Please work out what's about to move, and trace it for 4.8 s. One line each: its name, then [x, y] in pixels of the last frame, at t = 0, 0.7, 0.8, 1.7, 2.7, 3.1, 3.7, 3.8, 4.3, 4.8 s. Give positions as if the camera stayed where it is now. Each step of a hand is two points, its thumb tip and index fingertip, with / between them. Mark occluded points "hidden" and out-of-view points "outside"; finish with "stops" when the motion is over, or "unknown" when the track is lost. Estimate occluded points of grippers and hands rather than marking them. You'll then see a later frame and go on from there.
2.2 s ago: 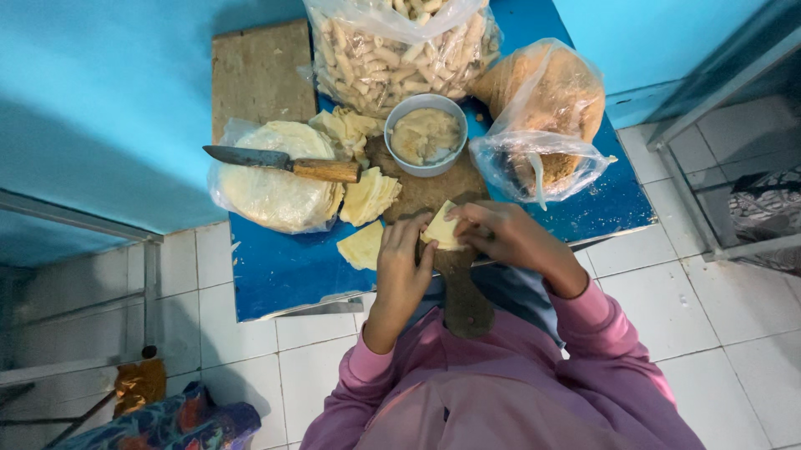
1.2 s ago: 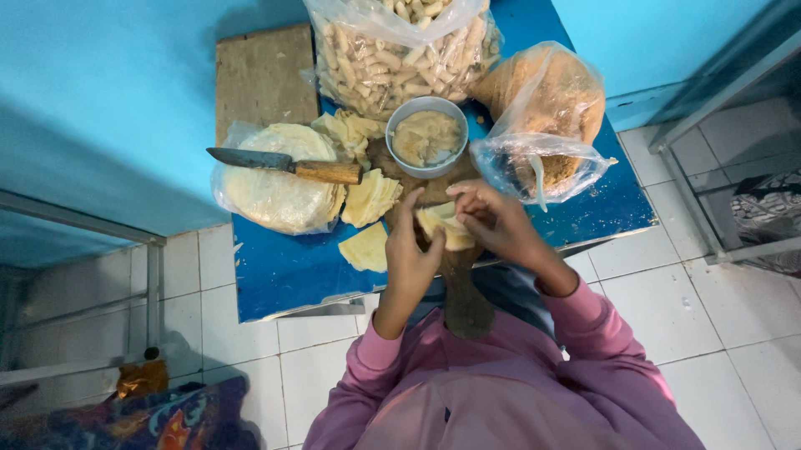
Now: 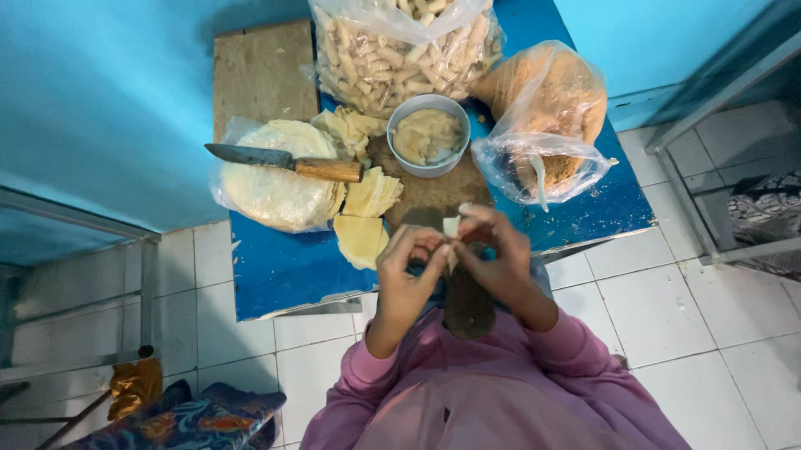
white plastic spoon: [539, 172] [539, 172] [539, 172] [539, 172] [567, 167] [569, 170] [580, 183] [575, 188] [486, 221] [468, 236]
pale pastry wrapper wedge: [452, 230] [456, 236] [458, 230] [448, 216] [452, 221] [451, 219] [480, 215] [482, 210] [444, 226] [444, 224]
pale pastry wrapper wedge: hidden [437, 246] [432, 240] [399, 235] [386, 237] stops
left hand: [445, 244]/[438, 237] [422, 242]/[424, 238] [412, 237]/[413, 233] [381, 225]/[375, 213] [441, 207]/[439, 195] [433, 218]/[431, 203] [472, 211]/[467, 188] [471, 206]/[464, 185] [423, 231]/[412, 206] [425, 229]/[412, 204]
right hand: [452, 244]/[466, 209] [473, 234]/[479, 196] [482, 223]/[485, 189] [454, 232]/[455, 207] [569, 172]/[575, 157] [584, 171]/[597, 152] [620, 185]/[636, 171] [615, 190]/[629, 177] [523, 216]/[529, 201] [496, 251]/[495, 245]

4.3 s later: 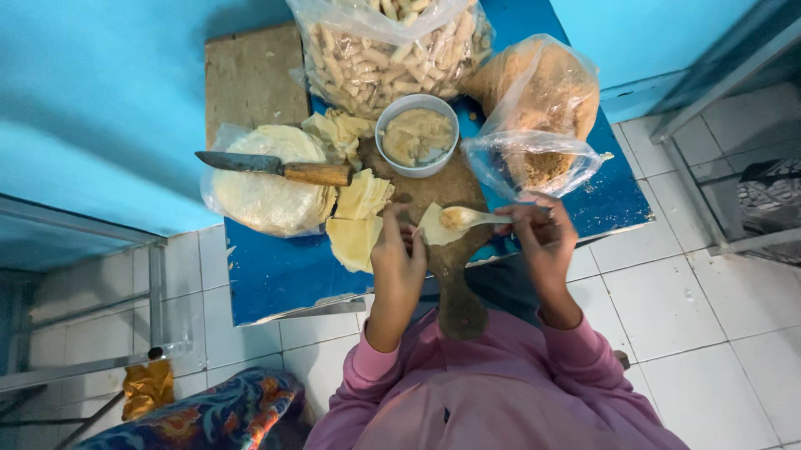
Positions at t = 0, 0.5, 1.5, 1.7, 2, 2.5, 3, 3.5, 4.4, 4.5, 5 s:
white plastic spoon: [481, 219] [462, 236] [537, 171] stops
pale pastry wrapper wedge: [439, 225] [439, 224] [443, 224] [444, 224] [441, 222] [439, 218] [437, 216] [436, 214] [432, 217] [432, 216] [429, 200]
left hand: [418, 231]/[406, 206] [420, 229]/[406, 204] [434, 237]/[434, 220] [435, 240]/[436, 222] [436, 240]/[439, 228] [435, 242]/[436, 230] [434, 237]/[435, 229] [432, 230]/[434, 225] [428, 221]/[430, 214] [428, 218]/[430, 213] [393, 220]/[401, 199]
right hand: [519, 213]/[524, 198] [492, 249]/[490, 244] [463, 230]/[468, 196] [463, 227]/[470, 189] [452, 231]/[464, 196] [453, 250]/[449, 211] [452, 239]/[445, 198] [453, 227]/[439, 197] [443, 223]/[433, 194] [439, 222]/[431, 192] [442, 207]/[428, 178]

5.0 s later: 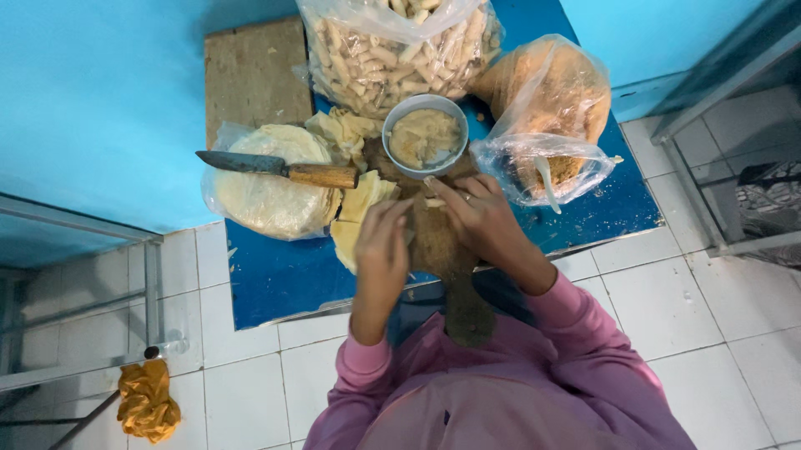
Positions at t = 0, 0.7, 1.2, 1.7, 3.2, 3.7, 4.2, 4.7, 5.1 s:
white plastic spoon: [546, 175] [546, 175] [546, 175] [546, 175] [546, 175] [550, 181] [573, 171] [577, 168] [496, 223]
pale pastry wrapper wedge: [389, 244] [397, 244] [405, 236] [437, 236] [442, 231] [456, 235] [478, 222] [450, 233] [446, 237]
left hand: [398, 223]/[407, 202] [388, 229]/[389, 215] [403, 223]/[400, 216] [423, 229]/[417, 216] [433, 239]/[426, 230] [438, 235]/[436, 220] [457, 213]/[456, 199] [425, 241]/[421, 225] [421, 244]/[417, 227]
right hand: [447, 210]/[434, 180] [466, 86]/[473, 34] [455, 175]/[452, 157] [479, 213]/[460, 194] [449, 248]/[446, 226] [551, 202]/[553, 173] [574, 171]/[578, 158] [609, 167]/[621, 151] [537, 220]/[543, 205]

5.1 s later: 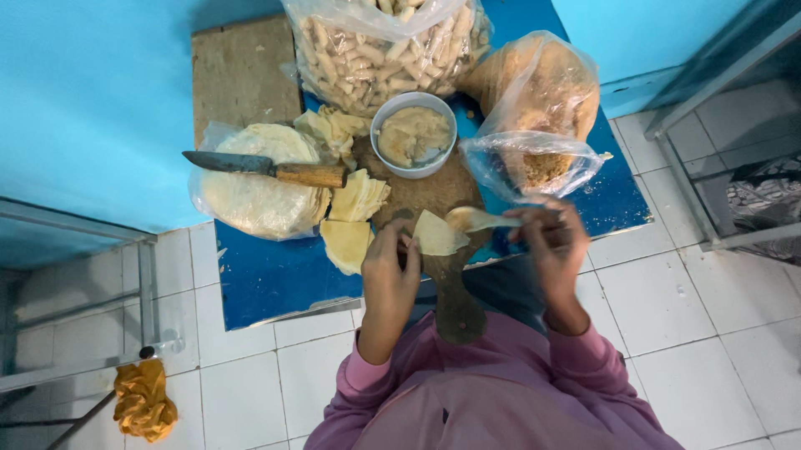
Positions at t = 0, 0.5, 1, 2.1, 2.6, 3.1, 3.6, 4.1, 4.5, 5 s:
white plastic spoon: [487, 220] [457, 244] [549, 168] stops
pale pastry wrapper wedge: [437, 235] [438, 233] [443, 235] [435, 222] [432, 225] [433, 224] [430, 222] [430, 226] [425, 219] [438, 211]
left hand: [413, 242]/[408, 225] [416, 237]/[408, 219] [425, 239]/[425, 229] [429, 246]/[429, 231] [434, 259]/[431, 240] [426, 239]/[428, 230] [428, 243]/[428, 233] [423, 232]/[426, 224] [417, 223]/[418, 215] [350, 237]/[350, 214]
right hand: [529, 217]/[534, 202] [495, 264]/[486, 263] [537, 194]/[557, 173] [437, 249]/[443, 213] [446, 247]/[437, 225] [446, 237]/[440, 199] [446, 240]/[433, 205] [438, 237]/[429, 207] [440, 224]/[425, 206] [433, 220]/[418, 182]

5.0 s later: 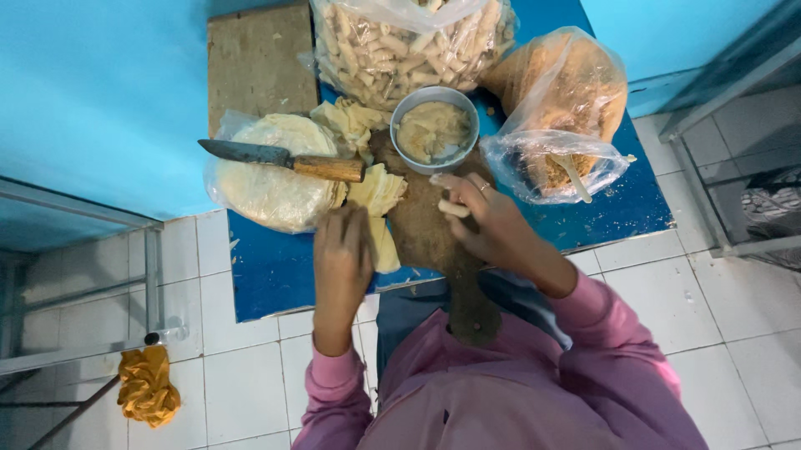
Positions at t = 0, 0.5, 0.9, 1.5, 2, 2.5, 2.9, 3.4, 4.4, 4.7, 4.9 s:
small stack of pastry wrapper wedges: [363, 238] [366, 237] [368, 237] [420, 233] [407, 228] [378, 232] [372, 237] [383, 231] stops
pale pastry wrapper wedge: hidden hidden hidden [432, 232] [508, 201] [452, 218] [452, 218] [457, 220] [451, 233] stops
left hand: [363, 232]/[364, 209] [358, 228]/[355, 222] [365, 241]/[359, 240] [424, 236]/[414, 212] [390, 237]/[390, 224] [440, 239]/[426, 211] [440, 228]/[427, 215] [439, 221]/[438, 210] [435, 248]/[436, 239] stops
right hand: [448, 218]/[434, 179] [493, 71]/outside [466, 203]/[463, 173] [434, 234]/[448, 198] [514, 190]/[536, 164] [458, 182]/[456, 157] [459, 185]/[463, 161] [454, 180]/[451, 159] [467, 243]/[465, 220] [456, 246]/[456, 226] [472, 245]/[467, 228]

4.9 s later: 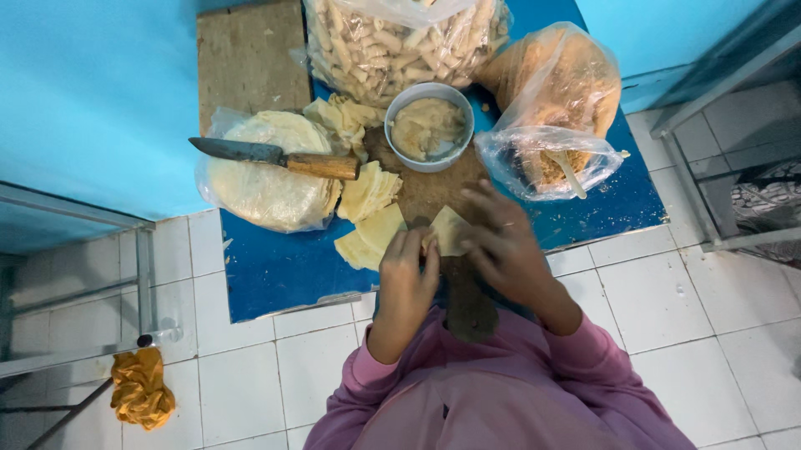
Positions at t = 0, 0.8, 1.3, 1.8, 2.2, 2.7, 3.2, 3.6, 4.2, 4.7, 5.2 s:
white plastic spoon: [568, 171] [580, 167] [578, 165] [576, 166] [578, 162] [568, 188] [482, 238] [579, 175] [571, 170] stops
pale pastry wrapper wedge: [448, 231] [451, 216] [471, 221] [479, 222] [459, 229] [457, 230] [456, 229] [461, 229] [461, 229] [454, 220] [453, 219]
left hand: [432, 243]/[431, 234] [431, 219]/[429, 211] [465, 221]/[465, 208] [463, 220]/[463, 211] [437, 242]/[439, 230] [432, 243]/[431, 228] [430, 235]/[426, 219] [443, 234]/[440, 218] [449, 242]/[452, 231] [448, 244]/[449, 234] [451, 250]/[454, 235]
right hand: [468, 242]/[463, 225] [575, 165]/[583, 157] [595, 170]/[615, 160] [586, 167]/[602, 160] [599, 159]/[618, 151] [611, 189]/[626, 184] [517, 253]/[520, 252] [598, 203]/[604, 207] [481, 236]/[496, 201] [455, 252]/[469, 218] [465, 242]/[466, 211]

